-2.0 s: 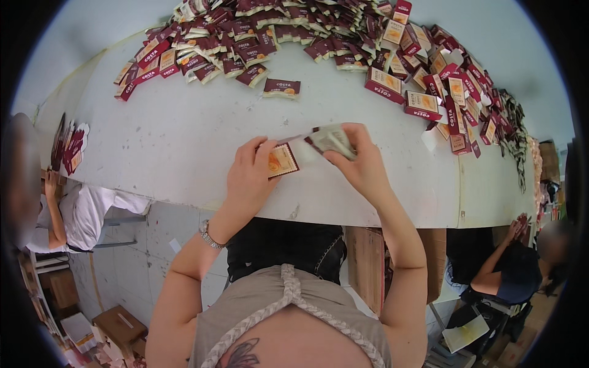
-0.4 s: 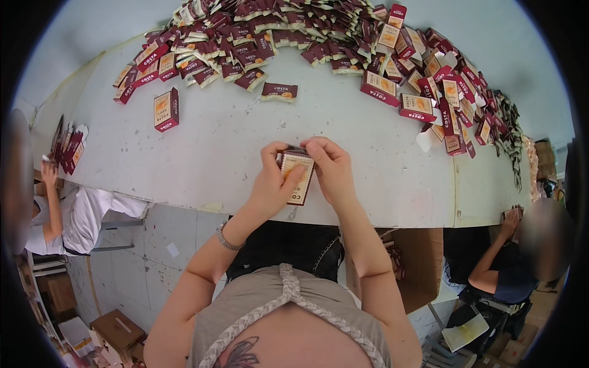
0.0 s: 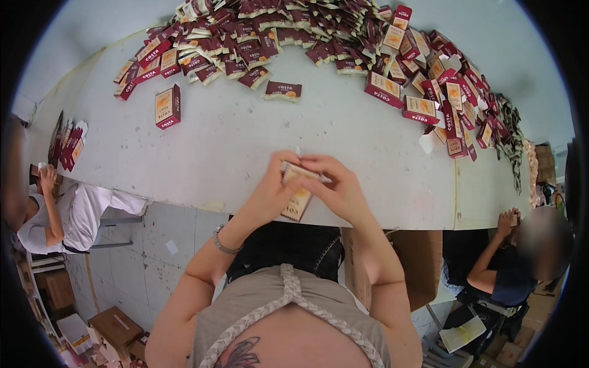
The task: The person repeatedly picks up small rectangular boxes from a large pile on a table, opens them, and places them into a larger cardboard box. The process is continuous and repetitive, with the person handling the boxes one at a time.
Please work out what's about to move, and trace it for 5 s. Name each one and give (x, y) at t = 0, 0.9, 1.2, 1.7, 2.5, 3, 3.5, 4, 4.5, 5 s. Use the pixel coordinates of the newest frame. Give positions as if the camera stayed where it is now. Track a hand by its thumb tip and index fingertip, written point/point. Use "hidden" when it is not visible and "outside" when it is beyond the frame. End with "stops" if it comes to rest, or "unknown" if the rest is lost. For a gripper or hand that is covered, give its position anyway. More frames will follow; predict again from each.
maroon and cream Costa box: (168, 107) (212, 138) (259, 125) (305, 164) (307, 179) (353, 227) hidden hidden hidden hidden
maroon coffee sachets: (283, 90) (249, 93) (294, 108) hidden hidden hidden hidden hidden hidden hidden
maroon and cream Costa box: (384, 88) (384, 88) (384, 88) (384, 88) (384, 88) (384, 88) (310, 127) (209, 146) (180, 164) (279, 144)
maroon coffee sachets: (255, 77) (255, 77) (255, 77) (255, 77) (255, 77) (255, 77) (255, 77) (229, 75) (188, 109) (296, 137)
left hand: (298, 179)/(295, 155) (217, 153)/(207, 120) (263, 146)/(255, 110) (306, 177)/(297, 139) (311, 176)/(295, 150) (326, 202)/(324, 171) (289, 152)/(286, 114) (214, 159)/(193, 135) (193, 170)/(169, 150) (285, 154)/(271, 115)
right hand: (315, 182)/(310, 170) (254, 94)/(258, 87) (300, 114)/(305, 96) (314, 143)/(319, 135) (318, 150)/(312, 149) (363, 216)/(353, 199) (327, 137)/(318, 111) (223, 81)/(235, 71) (196, 115)/(197, 102) (312, 139)/(297, 123)

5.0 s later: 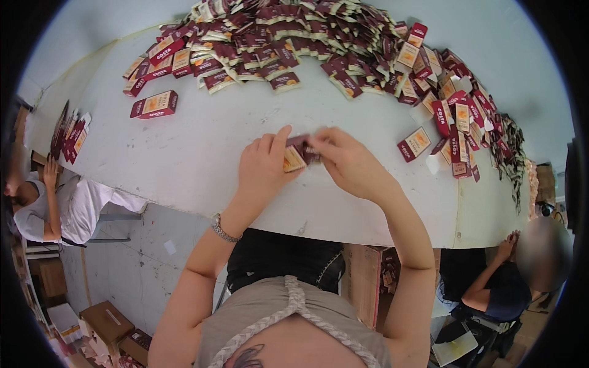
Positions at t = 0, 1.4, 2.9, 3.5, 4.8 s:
maroon and cream Costa box: (292, 156) (314, 193) hidden hidden hidden
maroon and cream Costa box: (156, 105) (156, 105) (258, 166) (305, 179) (313, 199)
maroon coffee sachets: (346, 85) (346, 85) (336, 114) (327, 154) hidden
left hand: (296, 166)/(286, 127) (318, 190)/(304, 161) (262, 166)/(257, 140) (309, 180)/(304, 149) (312, 192)/(304, 159)
right hand: (326, 155)/(312, 138) (323, 169)/(320, 162) (333, 124)/(335, 107) (326, 159)/(331, 147) (324, 175)/(319, 163)

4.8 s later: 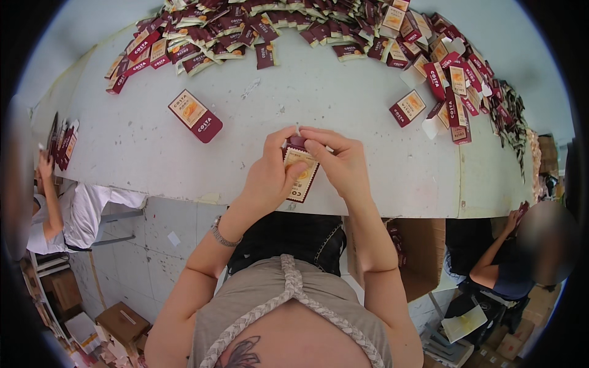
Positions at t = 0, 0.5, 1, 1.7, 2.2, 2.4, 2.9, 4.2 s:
maroon and cream Costa box: (300, 172) (394, 253) hidden hidden hidden hidden hidden hidden
maroon and cream Costa box: (194, 115) (196, 118) (222, 135) (248, 134) (277, 151) (287, 148) (298, 155) (293, 170)
maroon coffee sachets: hidden hidden (329, 37) (304, 95) (310, 128) (313, 119) (316, 135) hidden
left hand: (298, 164)/(287, 131) (204, 126)/(207, 88) (215, 133)/(226, 119) (249, 131)/(256, 118) (280, 155)/(275, 123) (290, 155)/(283, 124) (299, 160)/(290, 127) (294, 158)/(284, 136)
right hand: (308, 145)/(302, 133) (350, 161)/(348, 151) (319, 31)/(323, 22) (304, 95)/(315, 86) (303, 133)/(296, 119) (307, 112)/(304, 94) (314, 127)/(315, 117) (304, 146)/(300, 134)

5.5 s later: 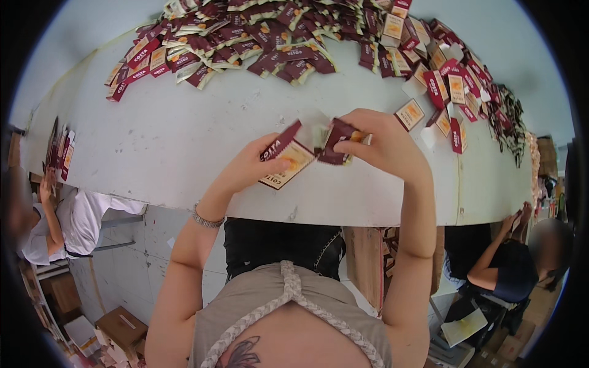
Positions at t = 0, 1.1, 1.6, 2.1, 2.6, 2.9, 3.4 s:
maroon and cream Costa box: (285, 161) (294, 181) (301, 188) (308, 194) hidden hidden hidden
maroon and cream Costa box: (409, 115) (409, 115) (409, 115) (409, 115) (410, 118) (277, 135) (257, 148)
left hand: (289, 168)/(293, 147) (298, 169)/(295, 138) (298, 165)/(298, 156) (308, 176)/(301, 155) (335, 176)/(336, 152) (279, 135)/(276, 120) (266, 146)/(249, 124)
right hand: (339, 141)/(341, 124) (302, 170)/(304, 160) (313, 158)/(312, 155) (319, 174)/(315, 159) (403, 118)/(426, 104) (295, 138)/(293, 122) (336, 93)/(349, 76)

